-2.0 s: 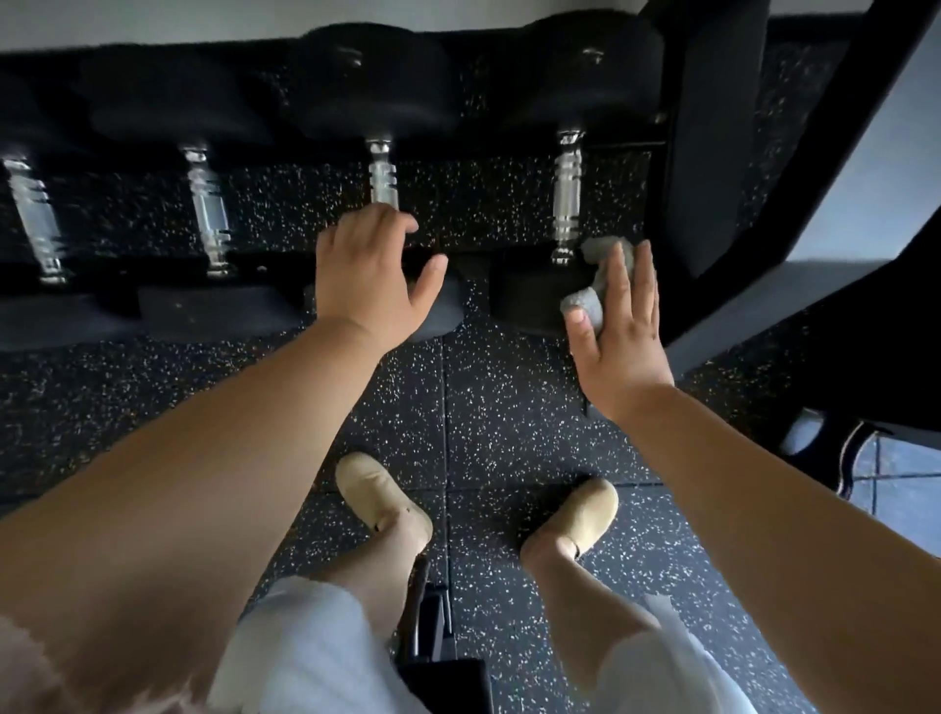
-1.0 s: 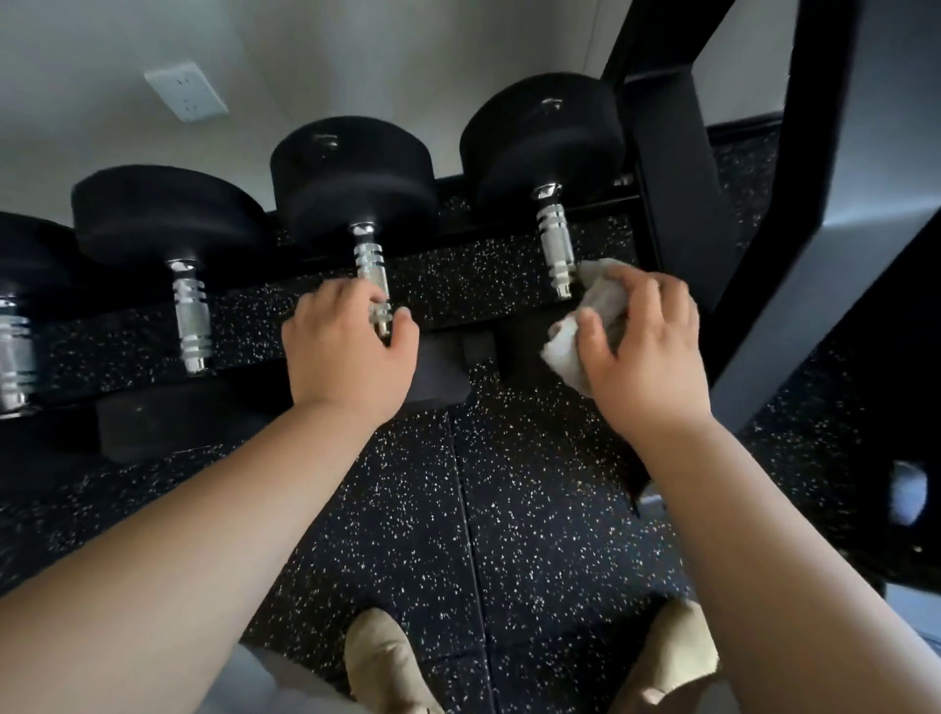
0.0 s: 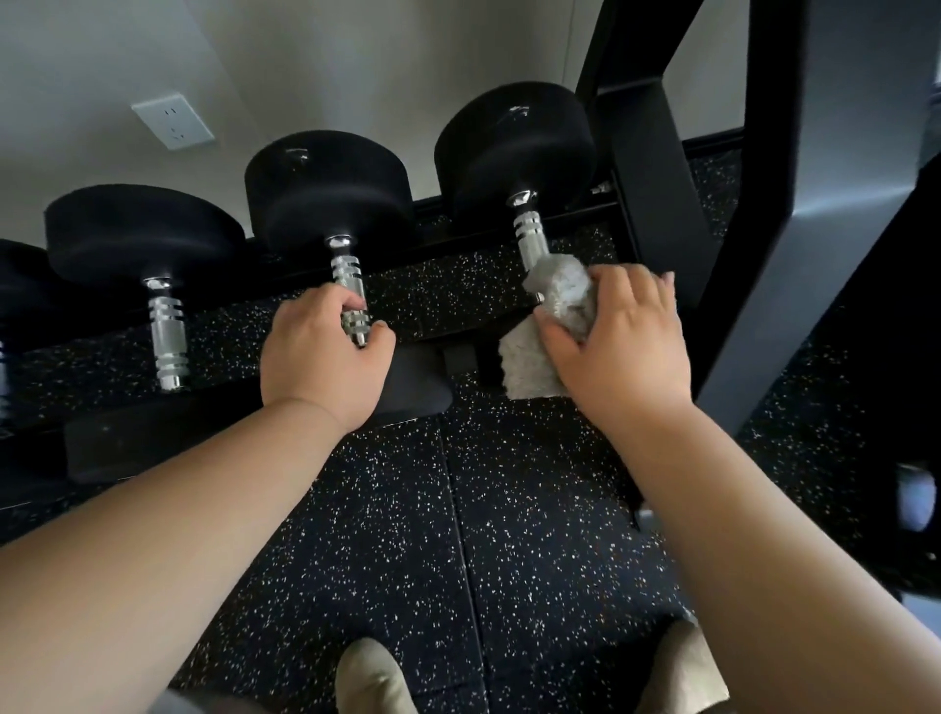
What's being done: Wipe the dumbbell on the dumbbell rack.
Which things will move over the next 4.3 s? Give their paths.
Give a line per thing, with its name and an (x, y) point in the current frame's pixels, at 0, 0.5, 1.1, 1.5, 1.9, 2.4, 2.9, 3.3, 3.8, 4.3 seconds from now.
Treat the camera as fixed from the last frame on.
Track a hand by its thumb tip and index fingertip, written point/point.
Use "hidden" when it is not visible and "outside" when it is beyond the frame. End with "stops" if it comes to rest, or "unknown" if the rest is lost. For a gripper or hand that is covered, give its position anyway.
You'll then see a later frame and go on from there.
gray cleaning cloth: (550, 317) (496, 341) (589, 307) (621, 287) (634, 299) (530, 276) (534, 254) (524, 240) (514, 242) (520, 281)
right hand: (542, 311)/(593, 275) (509, 323)/(508, 302) (594, 289)/(599, 268) (639, 282)/(653, 261) (622, 294)/(638, 282) (539, 281)/(548, 260) (535, 254)/(544, 240) (525, 219)/(561, 224) (514, 228)/(534, 242) (518, 268)/(533, 263)

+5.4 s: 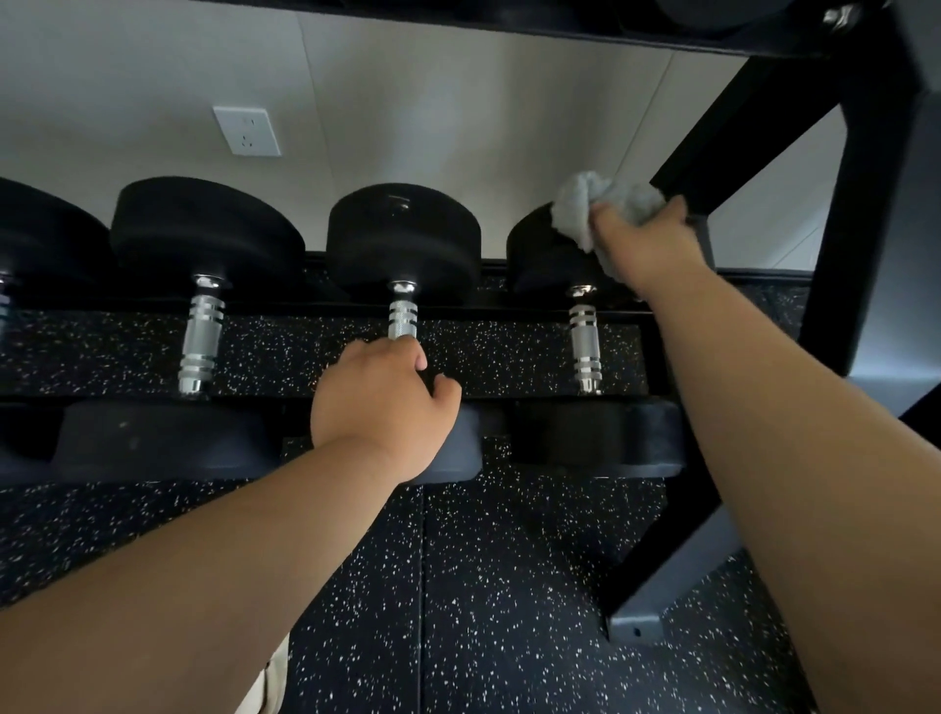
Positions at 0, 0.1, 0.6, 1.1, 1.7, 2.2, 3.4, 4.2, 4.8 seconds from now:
gray cleaning cloth: (595, 209) (574, 222) (565, 258) (548, 260) (547, 239) (588, 222) (521, 222) (521, 260) (533, 252)
left hand: (441, 368)/(421, 358) (442, 367)/(422, 357) (442, 367)/(422, 359) (441, 367)/(423, 360) (439, 368)/(428, 373) stops
right hand: (589, 212)/(663, 203) (572, 230)/(641, 193) (583, 204)/(648, 182) (577, 197)/(628, 186) (568, 178)/(610, 183) (576, 207)/(650, 206) (498, 303)/(508, 235) (531, 285)/(539, 207) (525, 283)/(555, 203)

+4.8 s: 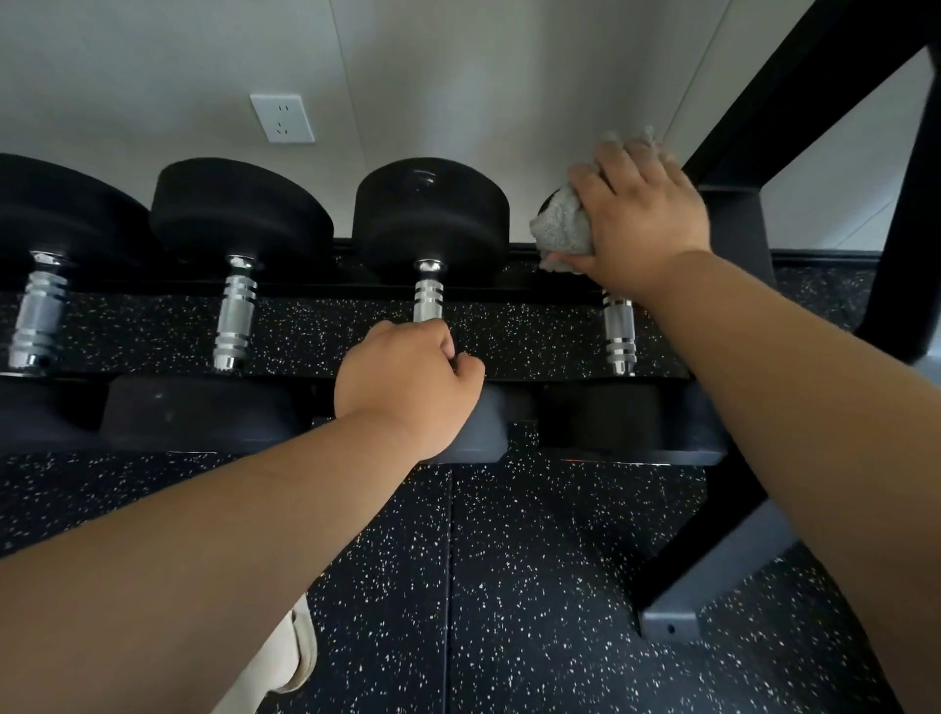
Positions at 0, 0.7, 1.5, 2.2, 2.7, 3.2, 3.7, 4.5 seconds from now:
gray cleaning cloth: (563, 227) (506, 439) (442, 399) (464, 386) (330, 414) (449, 381) (504, 394) (334, 378)
left hand: (462, 347)/(450, 356) (446, 330)/(447, 346) (263, 356)/(248, 344) (268, 359)/(252, 355) (268, 361)/(252, 357) (271, 359)/(253, 357) (272, 360)/(254, 357) (266, 362)/(249, 364)
right hand: (555, 260)/(588, 174) (484, 430)/(520, 401) (411, 398)/(495, 339) (438, 375)/(478, 380) (321, 450)/(356, 365) (411, 396)/(473, 358) (480, 378)/(476, 408) (313, 406)/(374, 362)

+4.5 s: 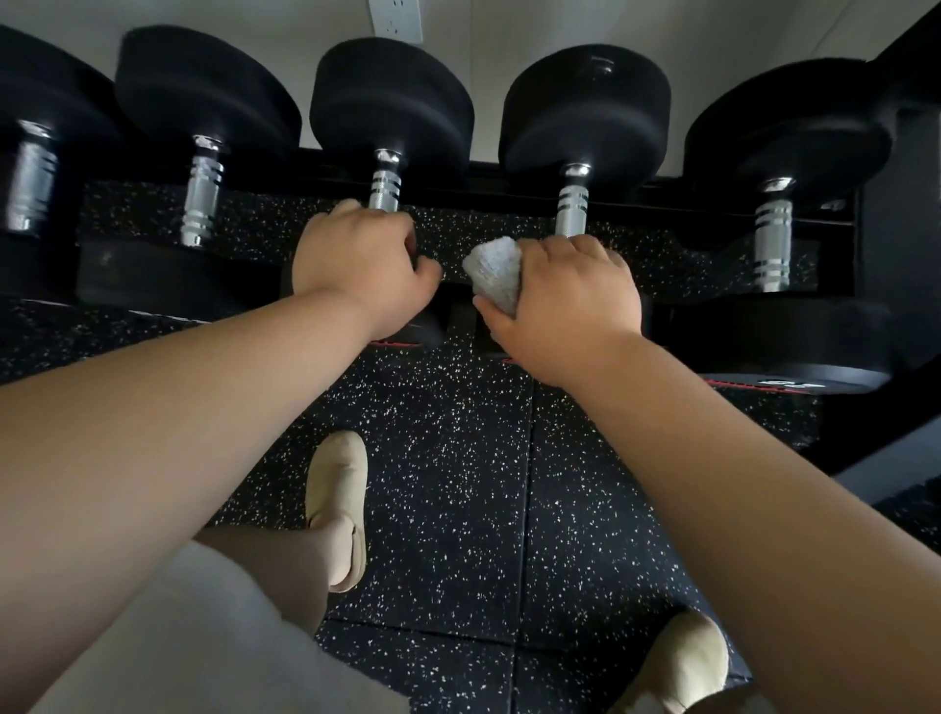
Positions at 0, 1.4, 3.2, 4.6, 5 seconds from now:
gray cleaning cloth: (496, 272) (581, 333) (677, 311) (550, 228) (547, 226)
right hand: (480, 295)/(530, 261) (584, 289)/(533, 331) (631, 284)/(618, 335) (543, 209)/(561, 237) (548, 153)/(561, 191)

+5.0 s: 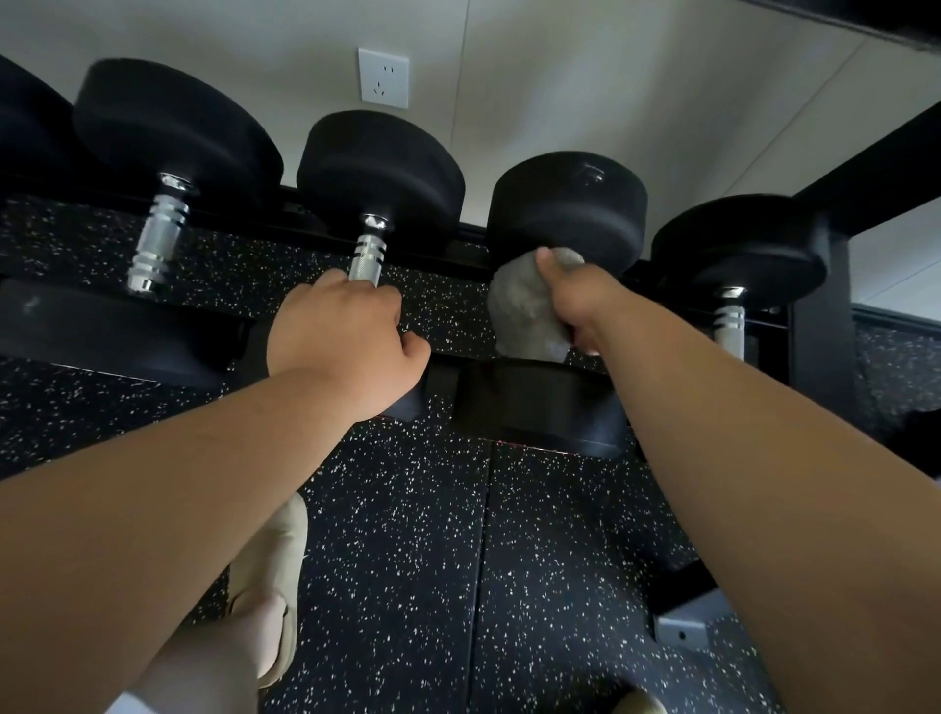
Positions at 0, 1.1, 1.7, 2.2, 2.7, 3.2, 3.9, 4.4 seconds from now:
gray cleaning cloth: (528, 305) (605, 272) (553, 193) (503, 217) (509, 215) (543, 205) (535, 208) (588, 219)
right hand: (537, 240)/(542, 272) (634, 201)/(665, 194) (529, 188)/(579, 139) (469, 212)/(505, 147) (491, 228)/(527, 150) (542, 237)/(572, 142) (523, 221)/(555, 137) (623, 206)/(655, 176)

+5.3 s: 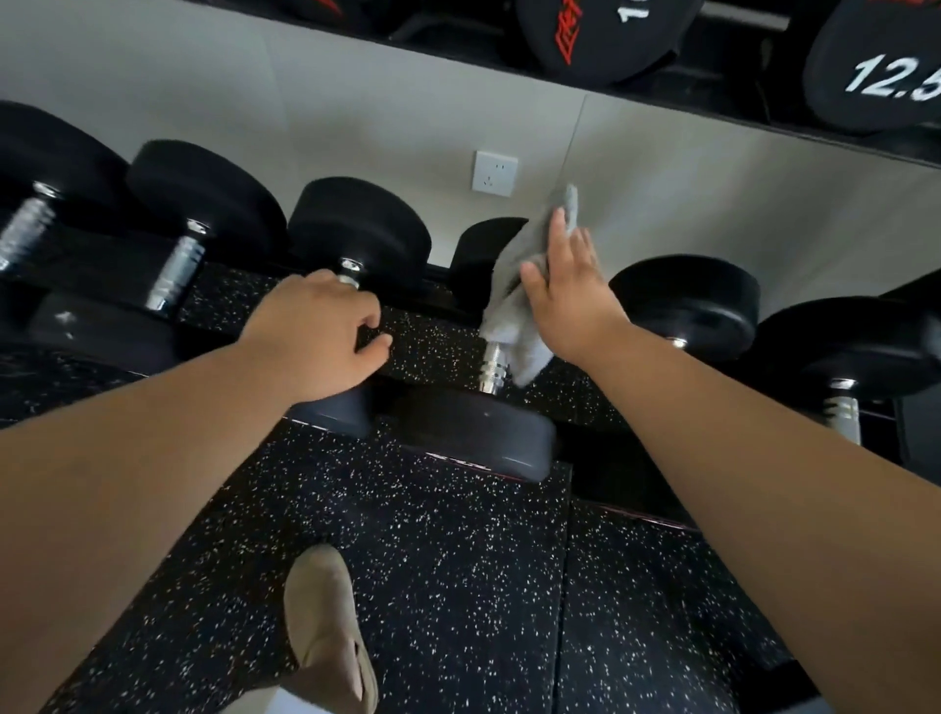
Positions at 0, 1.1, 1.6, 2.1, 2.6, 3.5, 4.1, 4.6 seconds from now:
gray cleaning cloth: (525, 287) (498, 270) (495, 267) (492, 277) (529, 389) (488, 414) (460, 402) (441, 405)
left hand: (394, 331)/(371, 327) (391, 363)/(366, 354) (389, 363)/(362, 357) (388, 362)/(364, 354) (388, 362)/(362, 354) (390, 365)/(359, 360) stops
right hand: (528, 260)/(561, 209) (482, 277)/(517, 212) (499, 281)/(511, 213) (471, 271)/(492, 210) (559, 376)/(541, 423) (475, 459)/(518, 400) (439, 439)/(489, 379) (425, 423)/(450, 377)

